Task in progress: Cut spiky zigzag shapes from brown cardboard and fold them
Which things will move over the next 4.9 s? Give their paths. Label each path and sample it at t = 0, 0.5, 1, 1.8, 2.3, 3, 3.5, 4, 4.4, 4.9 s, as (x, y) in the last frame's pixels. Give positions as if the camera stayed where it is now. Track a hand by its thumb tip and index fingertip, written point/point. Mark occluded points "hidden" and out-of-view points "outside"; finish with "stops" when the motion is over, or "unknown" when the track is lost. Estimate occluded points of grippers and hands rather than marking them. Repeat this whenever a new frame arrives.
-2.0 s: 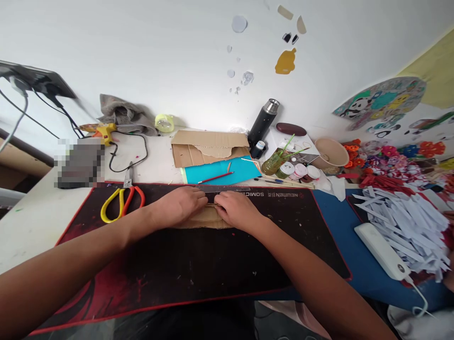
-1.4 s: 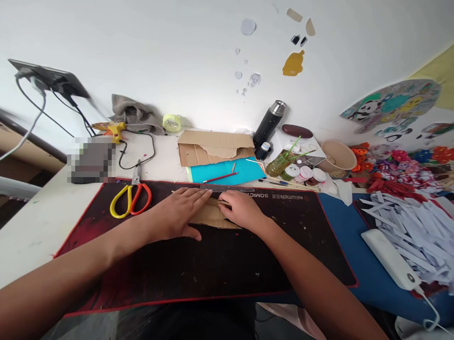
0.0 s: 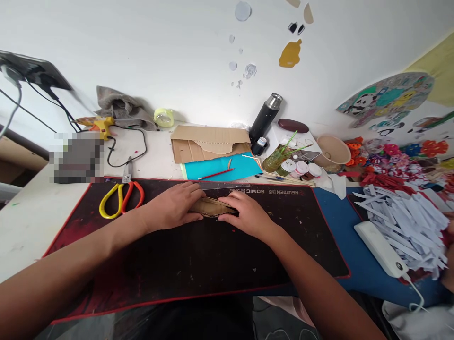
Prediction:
brown cardboard piece with spiky zigzag ends: (207, 207) (211, 207) (211, 207) (211, 207) (211, 207) (211, 207) (205, 205) (205, 206) (204, 209) (207, 196)
left hand: (206, 216)/(207, 200) (214, 218)/(219, 200) (215, 217)/(219, 201) (214, 217)/(219, 199) (213, 220)/(219, 198) (216, 218)/(218, 202) (195, 217)/(201, 193) (195, 214)/(202, 194) (191, 216)/(202, 194) (196, 195)/(216, 177)
right hand: (218, 218)/(217, 201) (217, 218)/(217, 201) (222, 215)/(223, 206) (221, 216)/(223, 205) (221, 217)/(222, 203) (219, 216)/(221, 204) (219, 215)/(220, 202) (218, 215)/(220, 201) (220, 217)/(221, 204) (217, 199)/(213, 199)

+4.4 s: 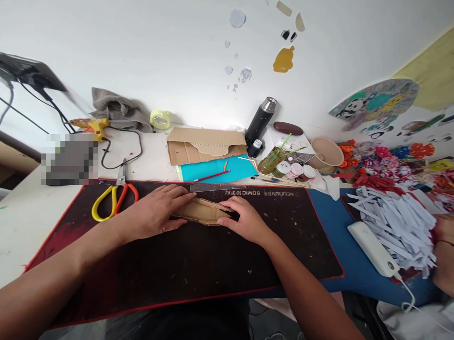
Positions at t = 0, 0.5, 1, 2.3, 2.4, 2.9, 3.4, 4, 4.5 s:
brown cardboard piece with spiky zigzag ends: (199, 211) (202, 198) (204, 168) (205, 186) (205, 186) (203, 190) (204, 194) stops
left hand: (186, 218)/(197, 196) (191, 197)/(211, 179) (189, 151)/(184, 138) (185, 153)/(208, 158) (186, 153)/(207, 158) (187, 155)/(201, 162) (198, 158)/(217, 170) stops
right hand: (215, 219)/(216, 206) (213, 201)/(208, 200) (214, 176)/(211, 174) (218, 178)/(211, 174) (217, 178)/(210, 175) (219, 176)/(208, 183) (213, 180)/(206, 186) (210, 180)/(206, 177) (211, 178)/(205, 176)

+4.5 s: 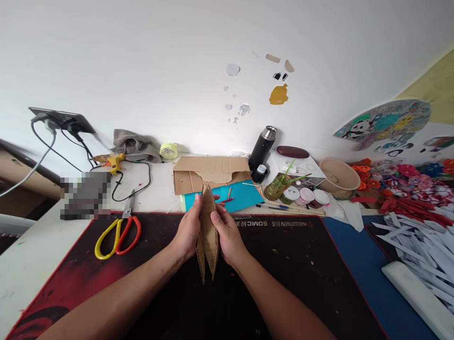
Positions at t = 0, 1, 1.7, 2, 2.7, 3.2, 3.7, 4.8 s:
brown cardboard piece with spiky zigzag ends: (208, 230) (200, 217) (197, 216) (197, 217) (201, 222) (202, 229) (202, 225) (219, 208)
left hand: (200, 191)/(218, 197) (184, 186)/(207, 188) (180, 184)/(205, 190) (183, 184)/(206, 190) (196, 187)/(216, 194) (203, 192)/(222, 199) (198, 189)/(216, 197) (212, 202)/(216, 194)
right hand: (212, 212)/(208, 208) (211, 215)/(204, 217) (207, 218)/(201, 219) (210, 216)/(202, 222) (212, 216)/(203, 224) (210, 218)/(205, 227) (212, 215)/(203, 222) (230, 201)/(221, 207)

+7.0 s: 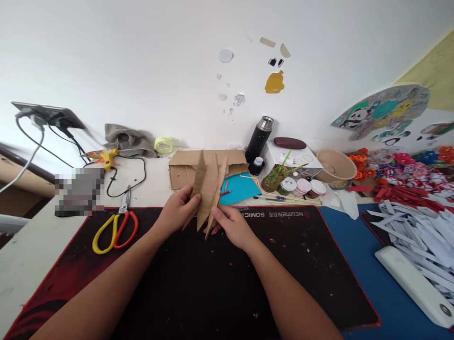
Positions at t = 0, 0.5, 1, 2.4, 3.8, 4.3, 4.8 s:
brown cardboard piece with spiky zigzag ends: (208, 192) (211, 199) (210, 202) (220, 223) (214, 218) (218, 217) (213, 222)
left hand: (203, 194)/(205, 193) (211, 200)/(207, 201) (211, 201)/(212, 201) (226, 217)/(226, 217) (220, 212)/(219, 206) (218, 218)/(217, 210) (219, 216)/(220, 208)
right hand: (211, 207)/(204, 218) (217, 202)/(209, 213) (226, 197)/(211, 213) (231, 183)/(213, 196) (224, 188)/(213, 193) unknown

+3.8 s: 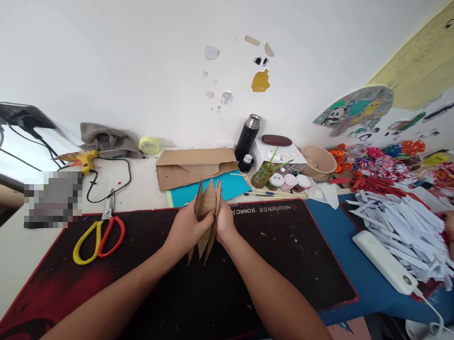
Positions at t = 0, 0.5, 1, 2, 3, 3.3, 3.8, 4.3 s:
brown cardboard piece with spiky zigzag ends: (206, 217) (210, 216) (205, 221) (206, 221) (196, 200) (204, 208) (205, 200) (205, 200)
left hand: (212, 210)/(210, 205) (210, 217)/(209, 208) (211, 215)/(212, 207) (212, 212)/(212, 205) (200, 196)/(201, 195) (201, 201)/(201, 205) (196, 199)/(196, 200) (189, 199)/(190, 205)

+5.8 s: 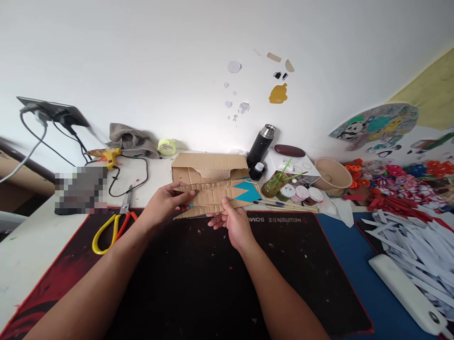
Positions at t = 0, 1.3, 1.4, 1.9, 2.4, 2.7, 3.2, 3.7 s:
brown cardboard piece with spiky zigzag ends: (209, 198) (209, 193) (208, 193) (210, 194) (206, 190) (207, 189) (209, 187) (190, 184)
left hand: (199, 193)/(192, 193) (212, 200)/(207, 212) (212, 200)/(205, 214) (218, 204)/(211, 221) (205, 199)/(203, 210) (196, 193)/(200, 206) (192, 185)/(194, 197) (190, 185)/(186, 189)
right hand: (223, 194)/(217, 210) (223, 196)/(212, 210) (219, 198)/(209, 214) (216, 199)/(213, 221) (220, 197)/(215, 214) (224, 196)/(220, 210) (227, 194)/(225, 208) (226, 195)/(213, 201)

